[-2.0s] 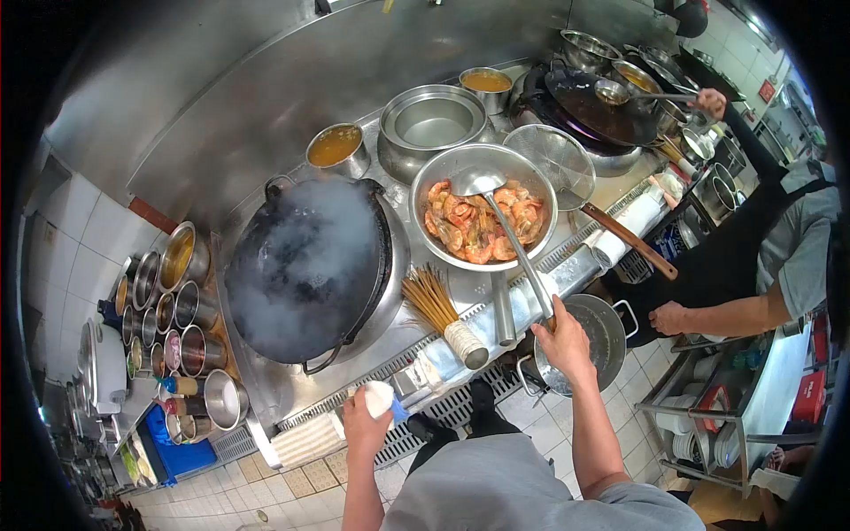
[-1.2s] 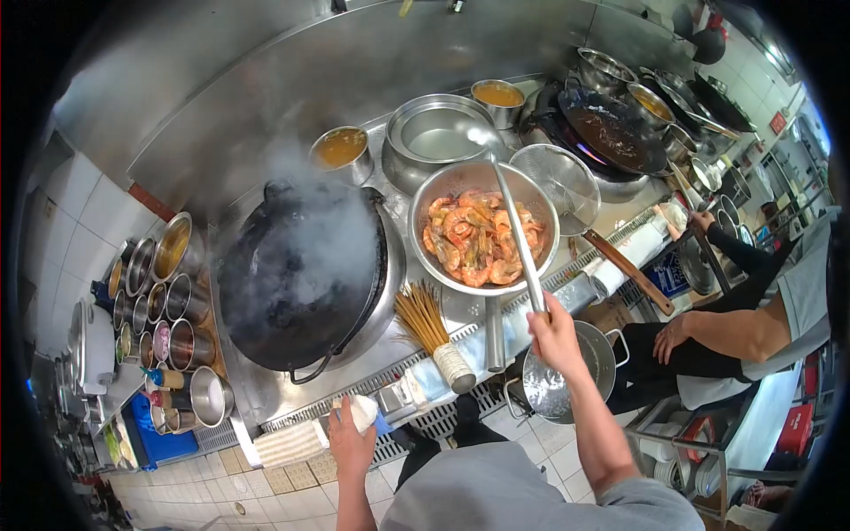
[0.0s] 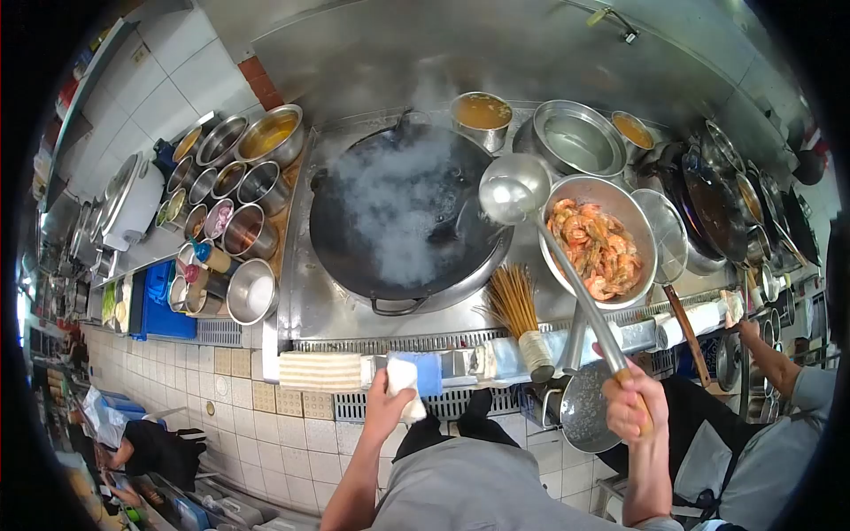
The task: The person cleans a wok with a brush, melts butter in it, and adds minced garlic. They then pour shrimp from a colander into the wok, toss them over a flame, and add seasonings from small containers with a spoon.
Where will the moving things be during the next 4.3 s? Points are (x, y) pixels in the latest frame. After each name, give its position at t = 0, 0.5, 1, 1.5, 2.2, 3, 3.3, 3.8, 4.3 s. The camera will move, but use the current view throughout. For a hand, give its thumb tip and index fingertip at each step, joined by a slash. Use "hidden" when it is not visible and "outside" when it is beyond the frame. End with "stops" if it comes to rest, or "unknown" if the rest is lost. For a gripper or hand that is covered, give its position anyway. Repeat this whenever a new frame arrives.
long steel ladle with wooden handle: (567, 272) (605, 195) (594, 200) (599, 270) (616, 293) stops
white cloth: (404, 385) (380, 418) (388, 419) (397, 406) (395, 399) (335, 428) (328, 425) (369, 351) (390, 315)
bamboo wok brush: (522, 323) (522, 323) (522, 323) (522, 323) (522, 323) (382, 251) (363, 248) (381, 234) (409, 236)
left hand: (411, 391)/(400, 369) (383, 418)/(378, 402) (390, 418)/(389, 402) (401, 406)/(400, 390) (399, 401)/(400, 386) (337, 424)/(338, 414) (331, 422)/(333, 411) (364, 341)/(373, 338) (376, 290)/(392, 296)
right hand: (638, 374)/(603, 346) (604, 247)/(607, 243) (631, 265)/(612, 243) (594, 381)/(607, 338) (549, 365)/(574, 339) (400, 271)/(402, 244) (390, 277)/(387, 248) (404, 263)/(400, 242) (428, 266)/(429, 259)

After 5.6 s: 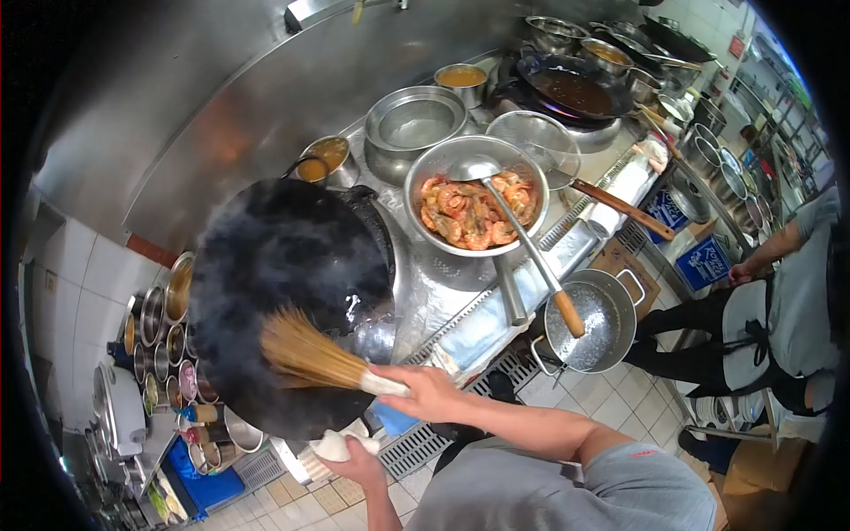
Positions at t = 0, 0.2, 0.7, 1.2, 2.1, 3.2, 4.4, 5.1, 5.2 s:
long steel ladle with wooden handle: (519, 232) (519, 232) (519, 232) (519, 232) (517, 226) (551, 125) (516, 192) (499, 198) (497, 200)
white cloth: (340, 445) (309, 430) (330, 383) (327, 377) (388, 406) stops
bamboo wok brush: (329, 361) (437, 292) (454, 305) stops
large black wok: (290, 308) (287, 313) (307, 286) (310, 282) stops
left hand: (346, 438)/(315, 437) (312, 426)/(294, 418) (325, 375)/(325, 375) (325, 366)/(325, 366) (402, 429)/(365, 403) (445, 493)/(437, 490) (448, 467)/(442, 466) (448, 476)/(443, 475) (447, 476)/(442, 475)
right hand: (387, 396)/(379, 364) (472, 335)/(475, 308) (484, 379)/(485, 362) (499, 392)/(496, 377) (558, 303)/(569, 278) (574, 243)/(563, 227) (544, 296)/(557, 299) (530, 307)/(545, 308) (528, 309)/(543, 310)

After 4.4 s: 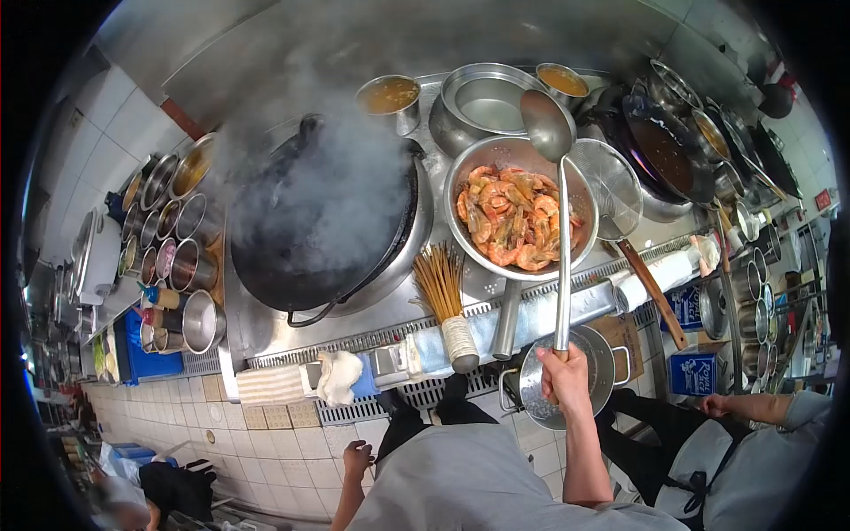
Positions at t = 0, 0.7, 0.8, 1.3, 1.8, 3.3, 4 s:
long steel ladle with wooden handle: (564, 226) (540, 225) (536, 226) (526, 232) (555, 252) (406, 209) (167, 206)
left hand: (370, 447)/(366, 442) (366, 454)/(363, 450) (366, 455)/(362, 450) (412, 419)/(404, 400) (448, 402)/(437, 377) (426, 412)/(420, 388) (327, 482)/(322, 481)
right hand: (539, 350)/(550, 360) (520, 356)/(534, 364) (517, 356)/(531, 365) (510, 365)/(523, 374) (528, 396)/(540, 407) (428, 359)/(441, 358) (159, 237)/(164, 238)

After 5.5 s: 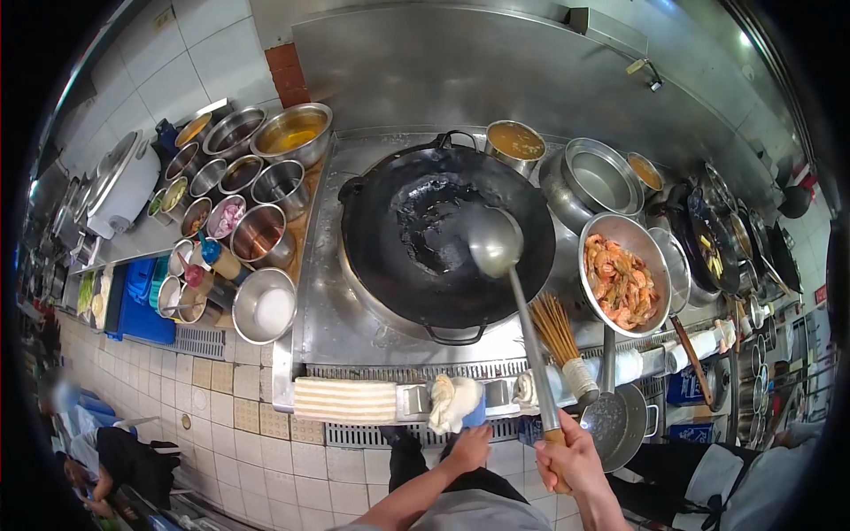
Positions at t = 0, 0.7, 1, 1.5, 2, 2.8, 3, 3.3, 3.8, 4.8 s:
long steel ladle with wooden handle: (529, 335) (497, 266) (344, 159) (317, 142) (425, 295) (510, 285) (503, 293) stops
left hand: (489, 448)/(489, 430) (505, 432)/(509, 413) (426, 466)/(428, 452) (331, 503)/(326, 496) (329, 478)/(327, 469) outside/(383, 528) outside/(381, 527) outside outside outside
right hand: (538, 447)/(536, 415) (507, 406)/(510, 359) (315, 208)/(323, 205) (289, 160)/(280, 161) (408, 396)/(414, 377) (563, 376)/(570, 340) (503, 478)/(507, 469) (501, 431)/(507, 413) (496, 431)/(496, 412) (496, 433)/(499, 412)

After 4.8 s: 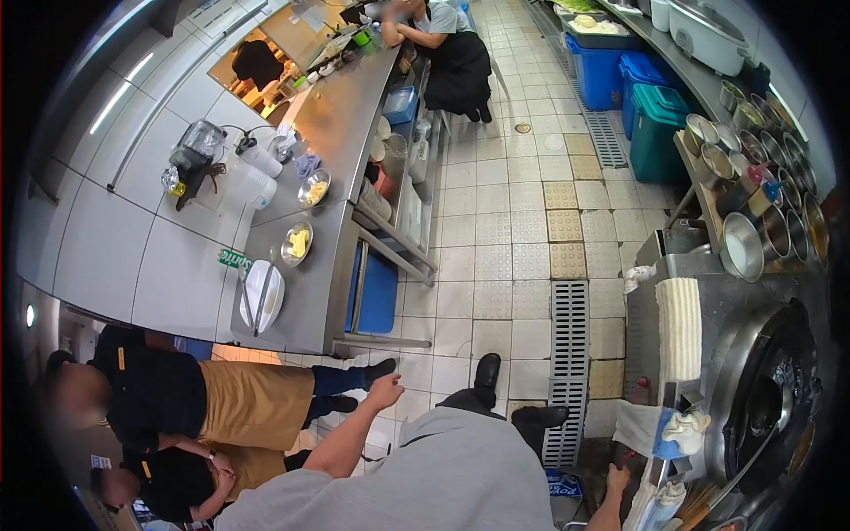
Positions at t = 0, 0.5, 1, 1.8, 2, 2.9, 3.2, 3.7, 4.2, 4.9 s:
long steel ladle with wooden handle: (754, 455) (754, 455) (754, 455) (754, 455) (754, 455) (754, 455) (754, 455) (752, 461) (750, 461) (719, 493)
small steel bowl: (297, 243) (297, 243) (297, 243) (297, 243) (297, 243) (297, 243) (296, 244) (311, 245) (465, 259) (790, 422)
yellow butter pieces: (299, 243) (299, 243) (299, 243) (299, 243) (299, 243) (299, 243) (296, 244) (312, 246) (469, 268) (787, 416)
left hand: (404, 388)/(400, 376) (394, 388)/(392, 376) (398, 389)/(397, 377) (398, 388)/(397, 376) (399, 388)/(398, 376) (317, 265)/(327, 269) (302, 251)/(308, 252) (309, 245)/(311, 242) (434, 277)/(437, 276) (776, 401)/(769, 399)
right hand: (610, 465)/(624, 465) (603, 465)/(623, 465) (601, 465)/(623, 464) (599, 465)/(623, 463) (600, 465)/(624, 463) (565, 464)/(590, 458) (591, 441)/(609, 435) (710, 499)/(720, 503) (727, 501)/(725, 496) outside/(677, 523)

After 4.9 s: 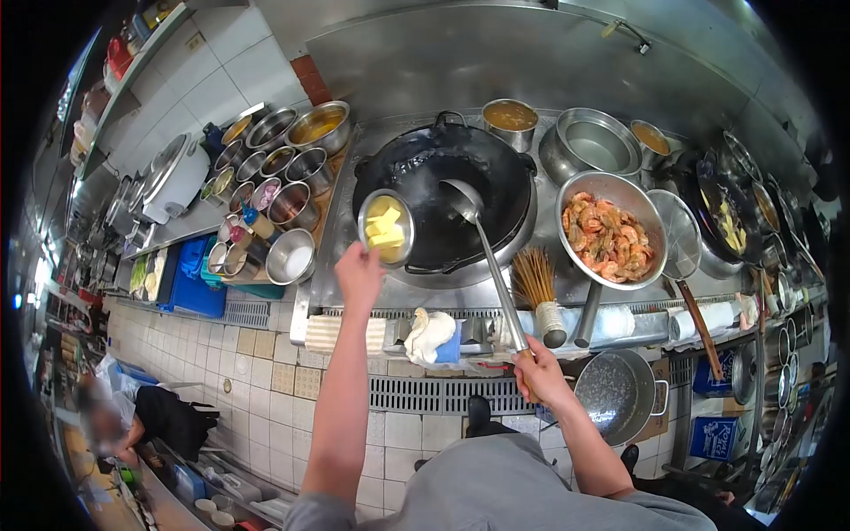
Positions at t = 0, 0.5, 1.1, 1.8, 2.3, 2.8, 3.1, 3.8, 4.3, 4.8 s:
long steel ladle with wooden handle: (497, 275) (516, 274) (494, 298) (432, 265) (425, 298) (409, 323) (412, 324) (398, 299) (354, 325) (370, 316)
small steel bowl: (385, 227) (404, 219) (409, 221) (327, 295) (293, 359) (253, 524) outside outside hidden hidden
yellow butter pieces: (385, 230) (404, 218) (452, 179) (413, 205) (410, 220) (401, 236) (405, 241) (398, 210) (389, 231) (414, 240)
left hand: (373, 249)/(371, 262) (389, 238)/(383, 245) (407, 242)/(404, 244) (328, 311)/(327, 323) (302, 374)/(303, 381) outside outside outside outside (362, 528)/(364, 528)
right hand: (514, 359)/(514, 337) (529, 375)/(532, 346) (540, 401)/(544, 365) (486, 317)/(486, 295) (497, 338)/(508, 311) (486, 352)/(494, 326) (491, 346)/(500, 316) (465, 295)/(468, 293) (456, 324)/(460, 319) (471, 318)/(472, 305)

